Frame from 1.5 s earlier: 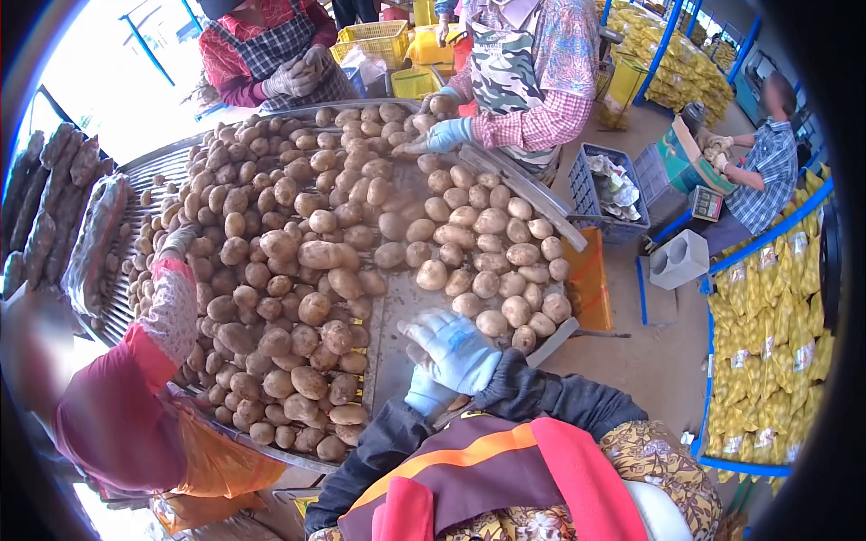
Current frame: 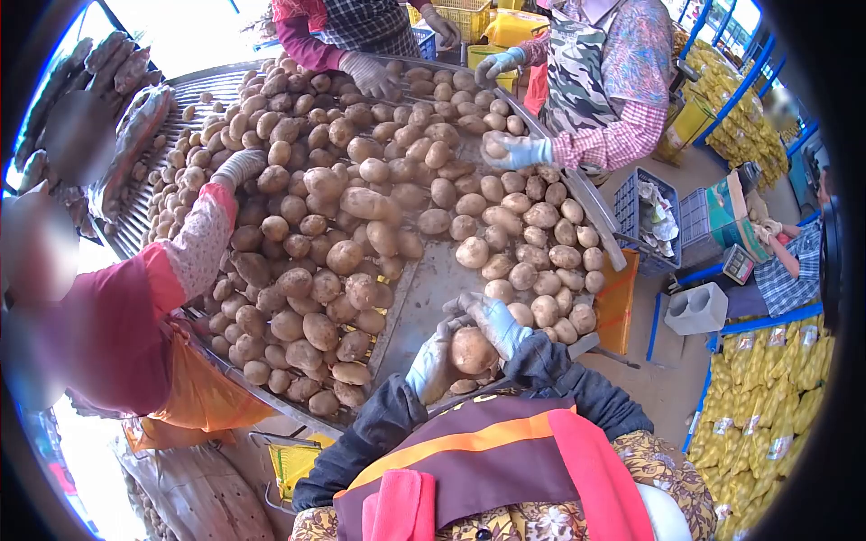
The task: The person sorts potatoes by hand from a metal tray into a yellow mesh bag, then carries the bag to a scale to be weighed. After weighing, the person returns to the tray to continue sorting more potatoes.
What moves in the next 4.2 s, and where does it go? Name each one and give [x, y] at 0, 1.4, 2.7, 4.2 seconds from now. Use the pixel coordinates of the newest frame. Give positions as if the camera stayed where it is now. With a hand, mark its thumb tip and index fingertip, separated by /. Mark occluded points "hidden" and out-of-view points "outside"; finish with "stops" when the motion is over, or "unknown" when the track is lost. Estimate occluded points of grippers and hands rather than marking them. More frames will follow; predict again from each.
round brown potato: [472, 350] [289, 481] hidden hidden
left hand: [440, 317]/[477, 316] [276, 480]/[279, 474] [487, 309]/[490, 273] [484, 360]/[492, 324]
right hand: [458, 298]/[447, 311] [543, 241]/[547, 230] [531, 258]/[535, 235] [566, 257]/[576, 233]

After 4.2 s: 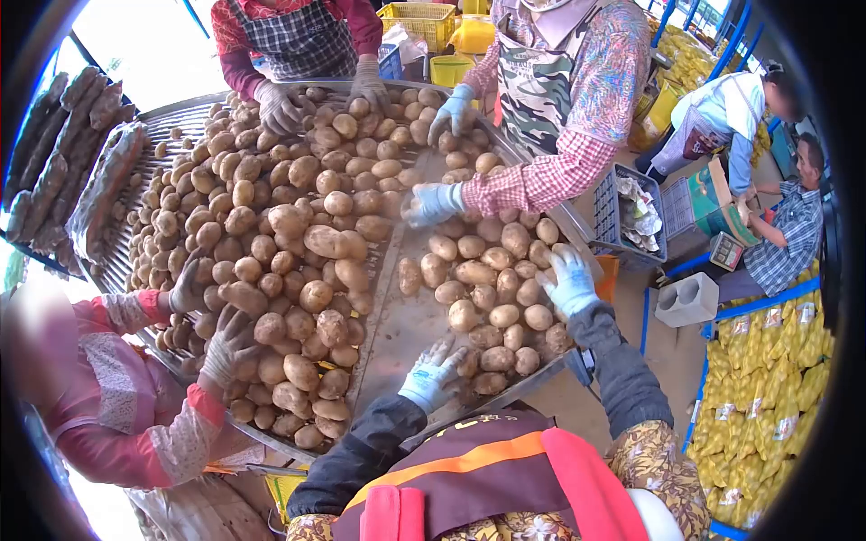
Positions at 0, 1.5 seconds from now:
left hand: [459, 388]/[464, 352] [418, 409]/[409, 371]
right hand: [537, 277]/[547, 251] [456, 315]/[461, 275]

